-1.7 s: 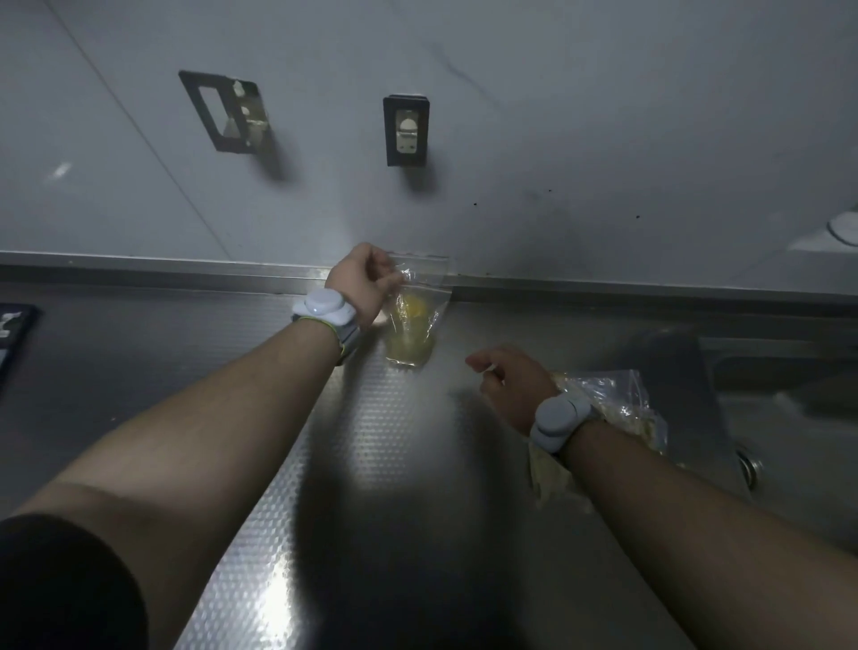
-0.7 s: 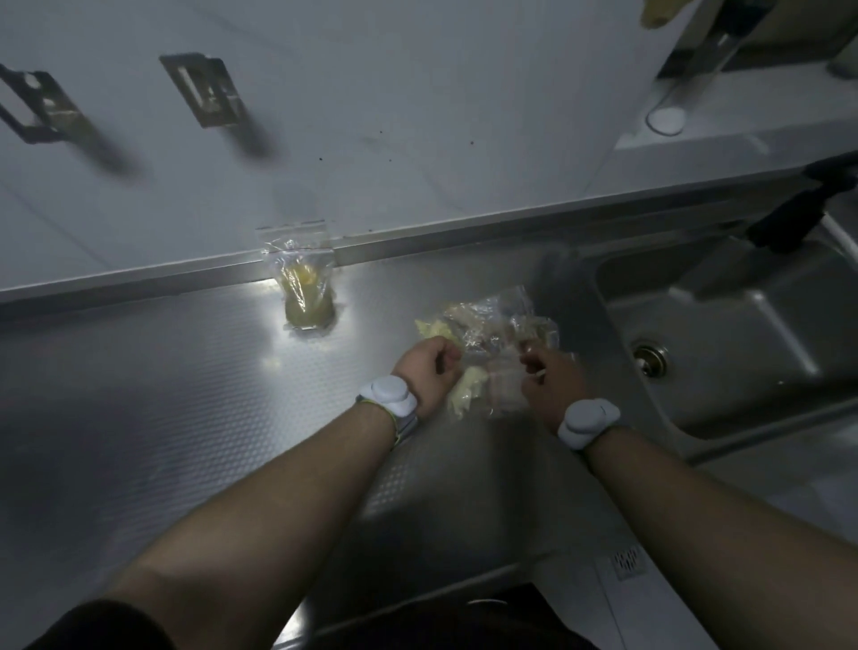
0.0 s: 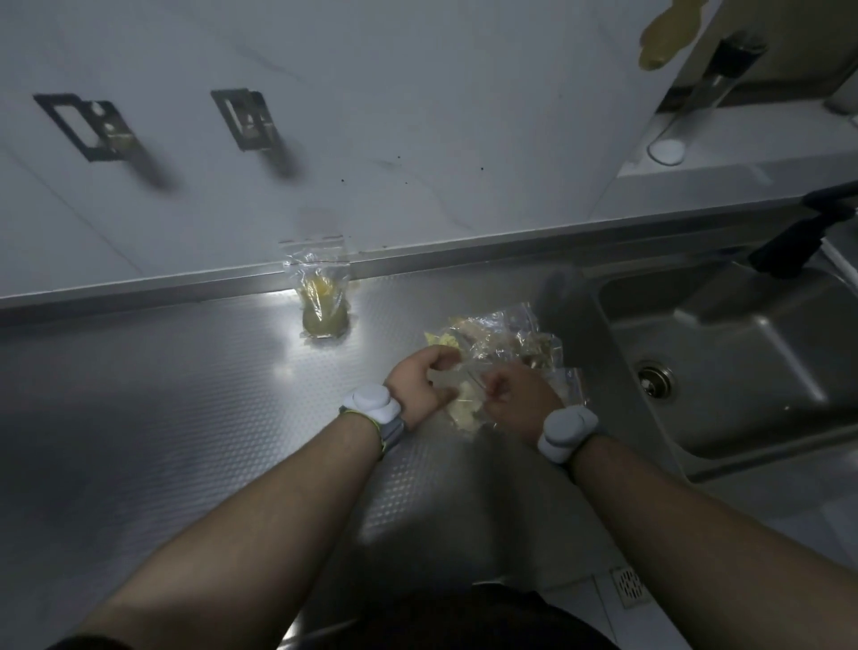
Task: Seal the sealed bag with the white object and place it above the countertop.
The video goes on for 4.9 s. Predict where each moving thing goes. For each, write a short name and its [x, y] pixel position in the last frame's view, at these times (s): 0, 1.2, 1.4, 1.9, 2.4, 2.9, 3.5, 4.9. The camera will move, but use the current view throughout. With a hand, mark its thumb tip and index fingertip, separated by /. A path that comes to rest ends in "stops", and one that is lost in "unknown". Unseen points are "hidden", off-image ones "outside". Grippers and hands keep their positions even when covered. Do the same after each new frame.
zip bag with white pieces: [466, 401] [437, 398] [439, 398] [435, 396] [442, 399] [449, 403] [442, 409] [438, 401]
left hand: [454, 391]/[457, 356] [420, 382]/[420, 379] [420, 380]/[417, 378] [417, 376]/[413, 380] [424, 378]/[423, 377] [433, 388]/[432, 373] [440, 386]/[436, 381] [418, 377]/[419, 376]
right hand: [491, 404]/[489, 399] [465, 391]/[466, 385] [467, 391]/[471, 386] [463, 387]/[466, 378] [460, 389]/[462, 382] [456, 386]/[459, 381] [444, 383]/[448, 382] [458, 384]/[460, 383]

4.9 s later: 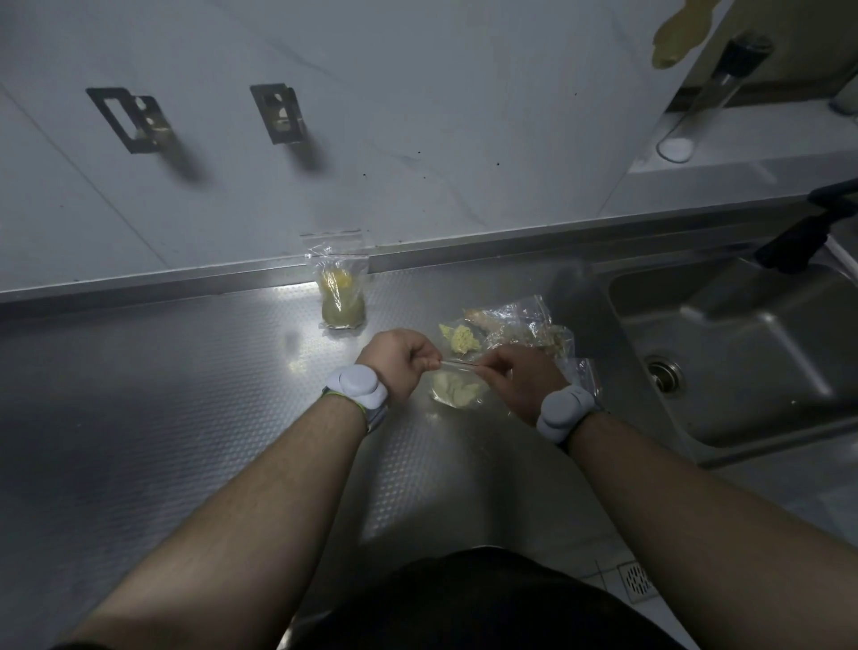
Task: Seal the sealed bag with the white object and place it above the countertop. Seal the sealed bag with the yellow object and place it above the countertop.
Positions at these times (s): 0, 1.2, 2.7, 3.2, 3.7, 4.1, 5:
zip bag with white pieces: [457, 386] [427, 371] [349, 313] stops
zip bag with yellow bits: [463, 338] [463, 338] [463, 338] [491, 330] [486, 329] [460, 349] [449, 374]
left hand: [437, 364]/[439, 362] [424, 355]/[423, 348] [395, 279]/[399, 274] [478, 343]/[479, 327] [476, 339]/[477, 316] [455, 349]/[462, 325] [438, 355]/[436, 347]
right hand: [477, 370]/[478, 369] [442, 354]/[447, 352] [441, 318]/[436, 315] [522, 333]/[531, 321] [505, 343]/[506, 341] [483, 343]/[485, 331] [482, 361]/[485, 357]

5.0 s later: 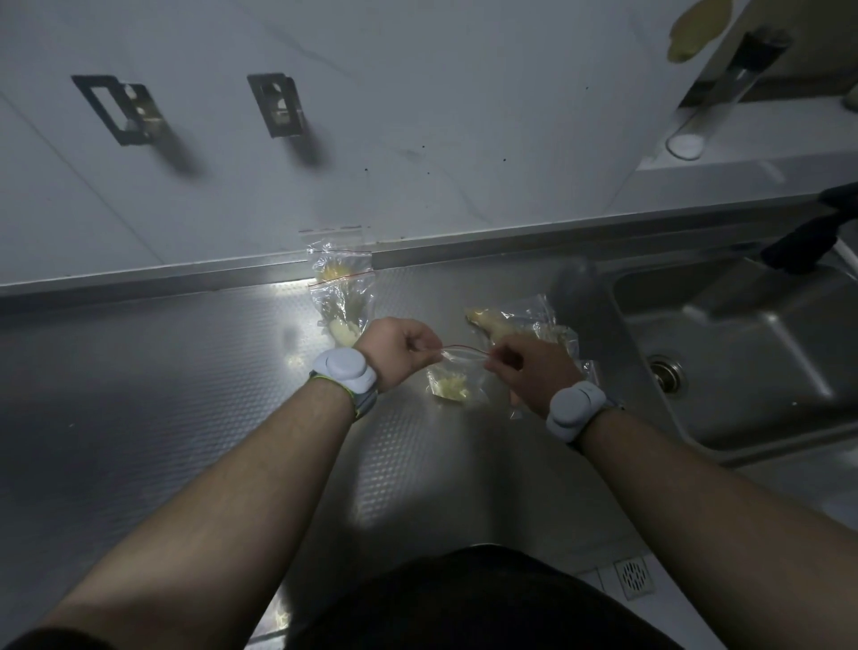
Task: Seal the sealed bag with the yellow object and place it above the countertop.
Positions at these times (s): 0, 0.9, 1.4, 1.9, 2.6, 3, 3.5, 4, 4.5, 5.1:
zip bag with yellow bits: [453, 378] [457, 385] [456, 386] [455, 385] [458, 388] [456, 392] [451, 384] [434, 377] [380, 374] [354, 346]
left hand: [441, 358]/[439, 350] [444, 365]/[443, 362] [452, 363]/[450, 361] [460, 363]/[454, 364] [466, 357]/[460, 355] [456, 357]/[452, 360] [442, 350]/[440, 354] [429, 349]/[406, 352] [359, 333]/[341, 335] [337, 298]/[327, 290]
right hand: [487, 364]/[490, 361] [485, 369]/[488, 366] [477, 368]/[480, 360] [472, 365]/[475, 358] [461, 359]/[466, 356] [468, 359]/[470, 363] [479, 357]/[482, 363] [464, 349]/[476, 355] [410, 316]/[422, 319] [418, 309]/[417, 314]

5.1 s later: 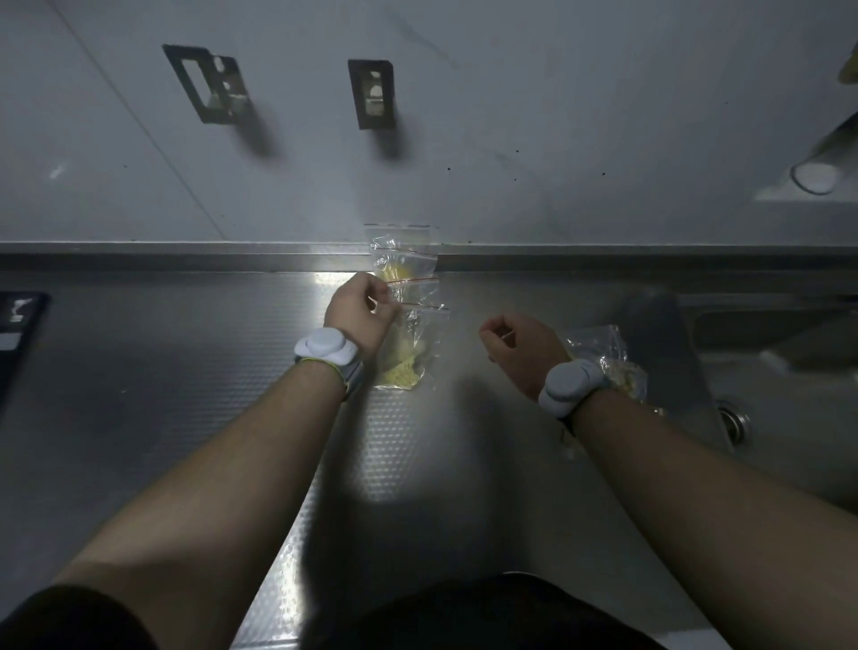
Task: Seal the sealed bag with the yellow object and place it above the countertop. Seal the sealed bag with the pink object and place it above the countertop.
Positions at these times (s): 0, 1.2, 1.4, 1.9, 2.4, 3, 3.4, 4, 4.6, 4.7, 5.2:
zip bag with pink piece: [571, 446] [625, 435] [628, 438] [585, 420] [533, 428] [536, 425] [537, 425] [541, 431] stops
left hand: [397, 304]/[388, 295] [612, 420]/[624, 416] [613, 423]/[626, 418] [581, 408]/[592, 383] [528, 399]/[528, 397] [529, 410]/[525, 411] [536, 414]/[540, 392] [546, 416]/[546, 405] [558, 415]/[554, 408] [555, 412]/[554, 405] [548, 405]/[549, 402]
right hand: [483, 331]/[482, 336] [662, 459]/[664, 469] [659, 454]/[670, 473] [618, 421]/[619, 403] [575, 420]/[578, 418] [579, 421]/[590, 426] [571, 425]/[573, 422] [561, 420]/[566, 420] [555, 414]/[558, 412] [556, 412]/[558, 410] [569, 413]/[571, 412]

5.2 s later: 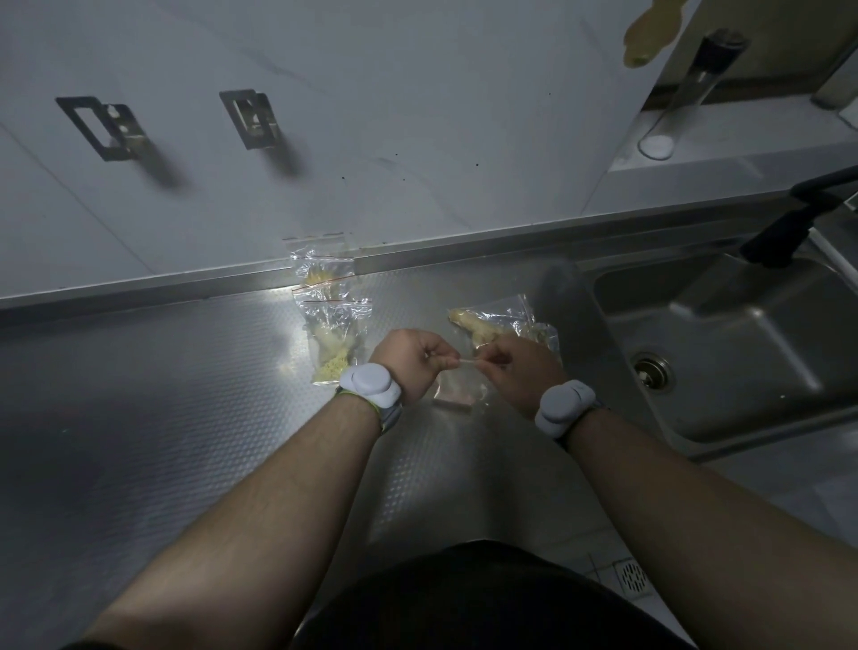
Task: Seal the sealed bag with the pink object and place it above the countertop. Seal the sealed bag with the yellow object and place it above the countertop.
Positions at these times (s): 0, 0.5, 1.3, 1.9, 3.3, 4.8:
zip bag with pink piece: [459, 389] [450, 381] [407, 366] [347, 369] [338, 346] [338, 346]
zip bag with ginger root: [491, 323] [491, 323] [491, 323] [491, 323] [501, 321] [452, 389]
left hand: [457, 360]/[458, 358] [435, 355]/[438, 350] [380, 332]/[376, 335] [320, 325]/[319, 334] [491, 336]/[496, 323] [444, 377]/[445, 370]
right hand: [475, 364]/[477, 363] [480, 360]/[480, 359] [432, 340]/[444, 344] [389, 322]/[398, 332] [518, 334]/[523, 328] [474, 383]/[479, 383]

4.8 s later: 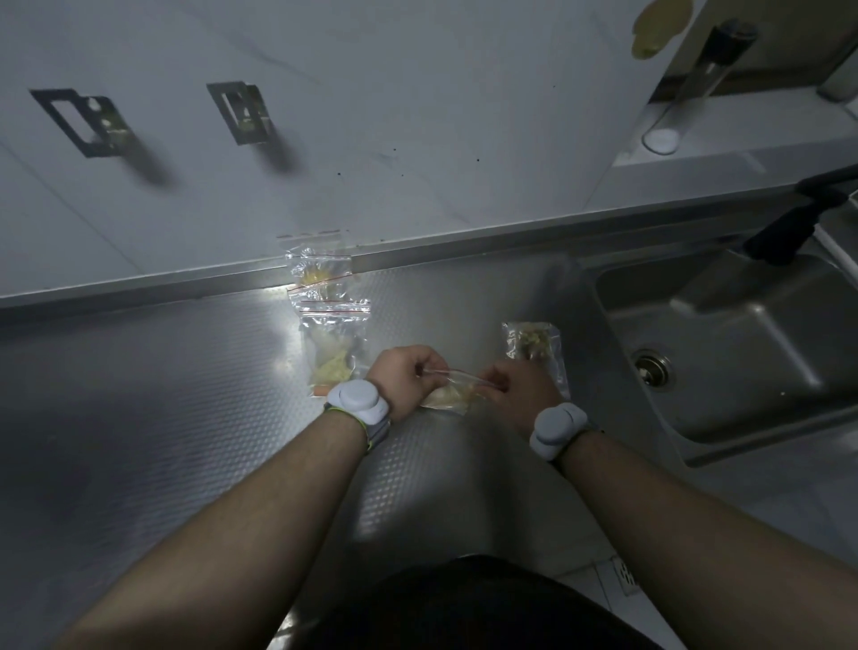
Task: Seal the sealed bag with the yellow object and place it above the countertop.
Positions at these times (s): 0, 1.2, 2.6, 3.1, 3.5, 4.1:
zip bag with ginger root: [453, 393] [469, 406] [476, 411] [474, 416] [473, 411] [466, 407]
left hand: [445, 381]/[447, 375] [456, 390]/[454, 385] [473, 394]/[471, 391] [476, 398]/[474, 390] [474, 393]/[470, 390] [469, 391]/[466, 385]
right hand: [476, 388]/[482, 387] [494, 401]/[501, 398] [487, 396]/[497, 402] [482, 397]/[489, 400] [477, 396]/[482, 393] [474, 389]/[476, 389]

